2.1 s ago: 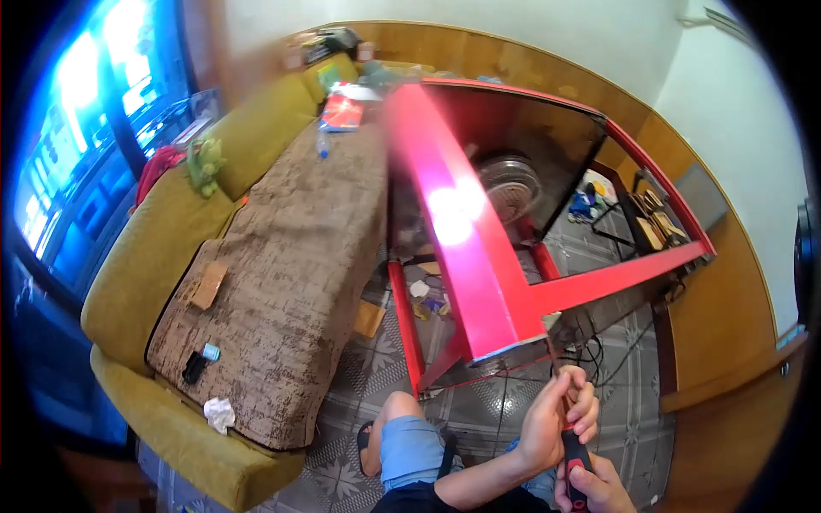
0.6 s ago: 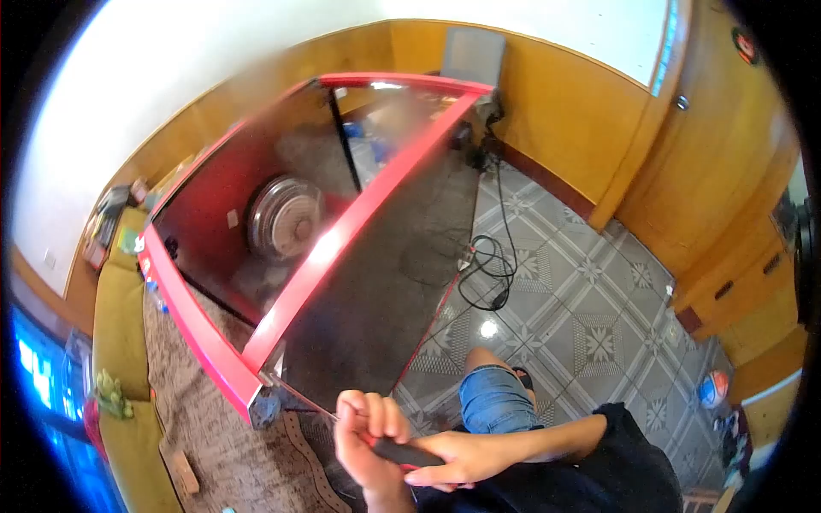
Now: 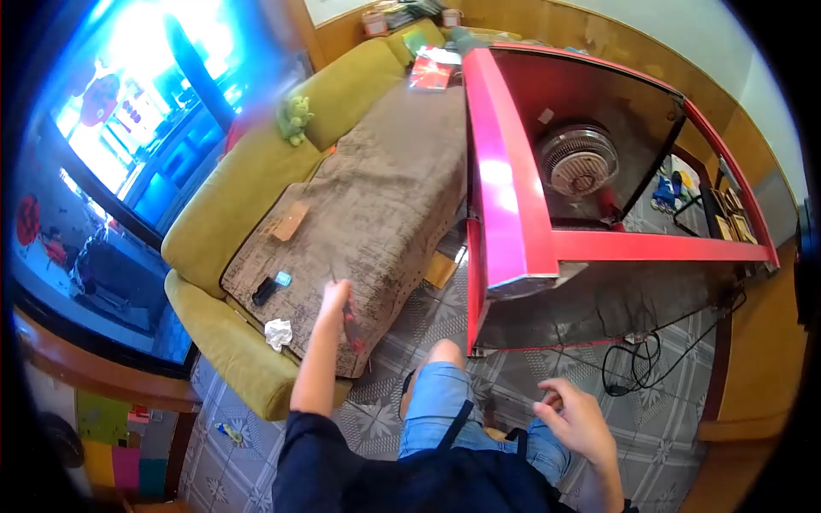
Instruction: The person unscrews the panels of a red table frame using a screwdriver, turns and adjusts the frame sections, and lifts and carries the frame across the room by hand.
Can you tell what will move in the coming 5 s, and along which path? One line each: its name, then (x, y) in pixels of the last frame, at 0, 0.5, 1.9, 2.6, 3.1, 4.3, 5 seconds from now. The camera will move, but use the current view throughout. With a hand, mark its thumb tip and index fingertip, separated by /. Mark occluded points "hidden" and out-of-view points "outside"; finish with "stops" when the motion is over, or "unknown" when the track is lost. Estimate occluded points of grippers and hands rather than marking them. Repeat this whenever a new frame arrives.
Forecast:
red table frame with heater: (597, 205) (597, 205) (623, 188) (645, 194) (669, 209) (738, 251) (761, 287)
red and black screwdriver: (349, 323) (311, 287) (311, 287) hidden hidden hidden hidden
left hand: (348, 280)/(350, 286) (403, 217)/(383, 189) (764, 250)/(756, 234) (759, 248)/(752, 256) (763, 291)/(756, 300) (774, 342)/(771, 327) (774, 356)/(775, 341)
right hand: (538, 409)/(548, 388) (718, 277)/(721, 270) (780, 290)/(779, 289) (762, 241)/(748, 259) (772, 285)/(752, 300) (766, 311)/(752, 325) (751, 353)/(749, 355)

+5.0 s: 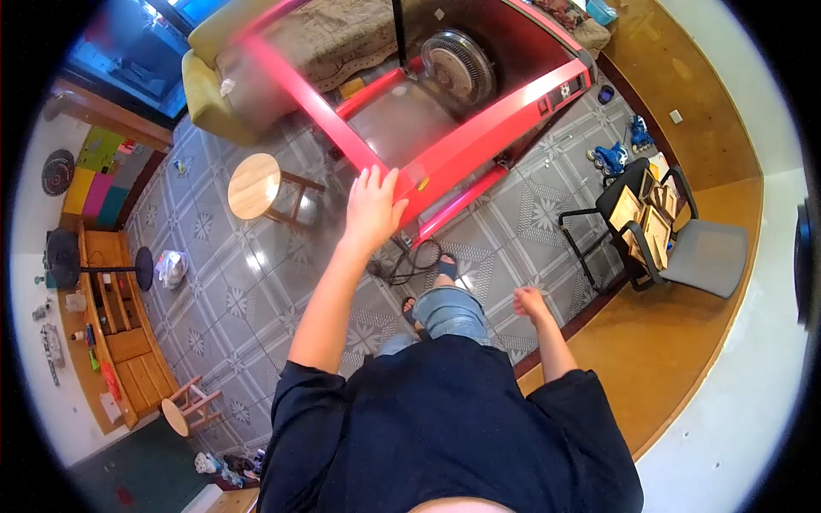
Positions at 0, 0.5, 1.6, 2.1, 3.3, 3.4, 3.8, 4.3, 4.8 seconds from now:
red table frame with heater: (417, 115) (420, 95) (444, 92) (445, 129) (445, 202) (444, 210) (442, 229) (449, 248) (445, 270)
left hand: (403, 203)/(393, 171) (441, 232)/(444, 229) (401, 221)/(413, 200) (380, 260)/(394, 239) (375, 313)/(388, 296) (374, 316)/(387, 299) (370, 339)/(384, 321) (366, 349)/(381, 333) (363, 368)/(378, 355)
right hand: (514, 289)/(515, 293) (533, 265)/(528, 269) (541, 123)/(518, 127) (539, 171)/(514, 168) (540, 234)/(513, 226) (541, 241)/(513, 233) (533, 261)/(510, 253) (533, 287)/(511, 275) (529, 315)/(505, 301)

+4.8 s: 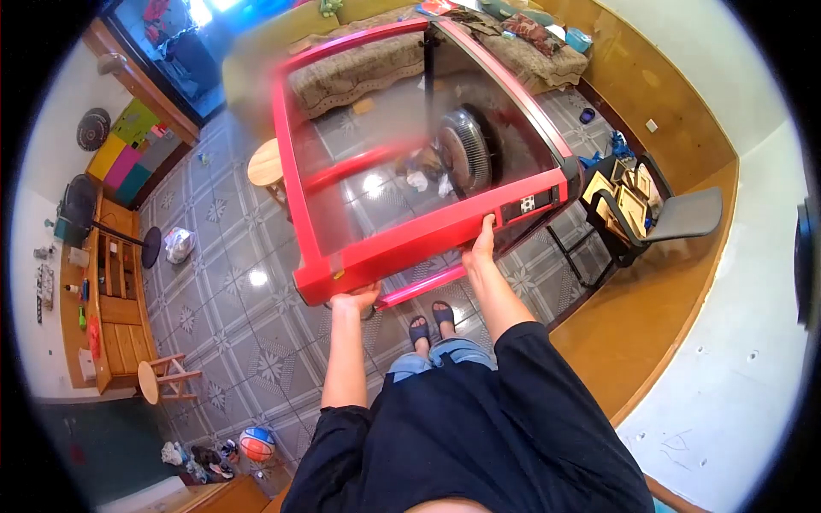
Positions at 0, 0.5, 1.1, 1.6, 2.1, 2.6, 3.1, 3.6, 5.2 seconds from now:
red table frame with heater: (417, 167) (422, 170) (428, 168) (439, 190) (440, 212) (449, 216) (445, 214) (445, 215) (421, 192)
left hand: (341, 273)/(356, 260) (338, 282)/(354, 270) (338, 285)/(352, 273) (336, 281)/(349, 266) (366, 300)/(377, 293) (416, 286)/(415, 265) (429, 287)/(424, 259) (424, 288)/(422, 258) (426, 271)/(414, 237)
right hand: (492, 212)/(473, 213) (491, 220)/(468, 222) (483, 235)/(466, 241) (488, 402)/(486, 409) (491, 497)/(495, 497) outside outside outside (531, 501)/(528, 497)

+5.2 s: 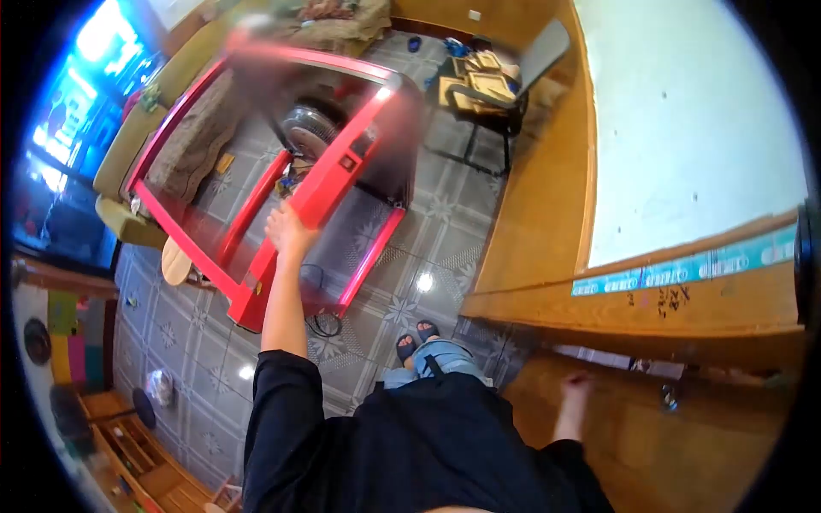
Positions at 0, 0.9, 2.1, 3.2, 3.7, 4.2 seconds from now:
red table frame with heater: (282, 180) (281, 199) (277, 222) (262, 235) (262, 262) (273, 297)
wooden door with metal knob: (648, 442) outside stops
left hand: (314, 228)/(285, 207) (320, 238)/(312, 238) (269, 339)/(271, 329) (230, 396)/(244, 376) (238, 423)/(253, 401) (265, 465)/(273, 441)
right hand: (590, 373)/(584, 371) (374, 141)/(366, 159) (387, 182)/(368, 195) (361, 229)/(356, 239) (373, 242)/(365, 249) (400, 296)/(384, 293)

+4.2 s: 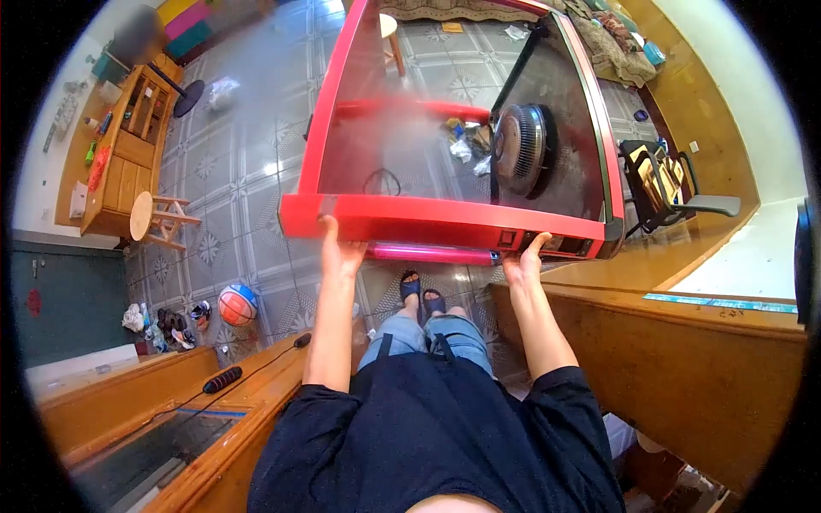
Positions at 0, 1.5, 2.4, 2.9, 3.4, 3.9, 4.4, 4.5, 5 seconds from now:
red table frame with heater: (455, 141) (441, 201) (423, 222) (425, 237) (422, 240) (443, 228) (445, 221) (449, 223) (437, 229)
left hand: (327, 216)/(344, 210) (318, 303)/(332, 286) (350, 347)/(361, 331) (374, 346)/(359, 334) (382, 343)/(381, 335) (353, 338)/(362, 324) (333, 326)/(343, 311) stops
right hand: (551, 233)/(528, 222) (525, 298)/(505, 285) (550, 310)/(525, 294) (548, 310)/(524, 296) (547, 309)/(525, 296) (553, 309)/(533, 297) (536, 304)/(515, 294) (538, 305)/(516, 293) (538, 296)/(514, 285)

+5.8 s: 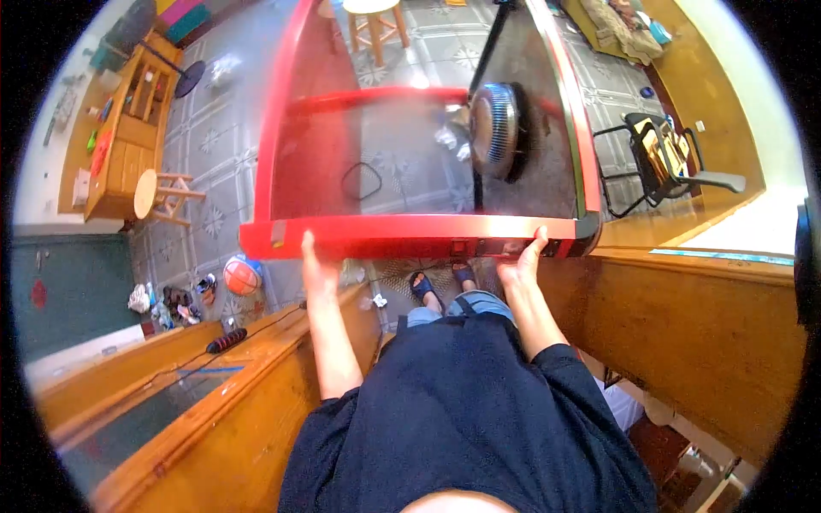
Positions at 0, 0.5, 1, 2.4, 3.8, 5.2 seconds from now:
red table frame with heater: (423, 135) (429, 150) (421, 155) (420, 122) (446, 90) (470, 109)
left hand: (305, 235)/(319, 222) (322, 254)/(330, 244) (325, 261)/(330, 251) (324, 258)/(330, 249) (377, 201)/(408, 216) (468, 231)/(491, 182)
right hand: (547, 227)/(520, 221) (559, 233)/(535, 226) (562, 236)/(536, 230) (564, 236)/(534, 228) (549, 209)/(523, 213) (600, 458)/(602, 448)

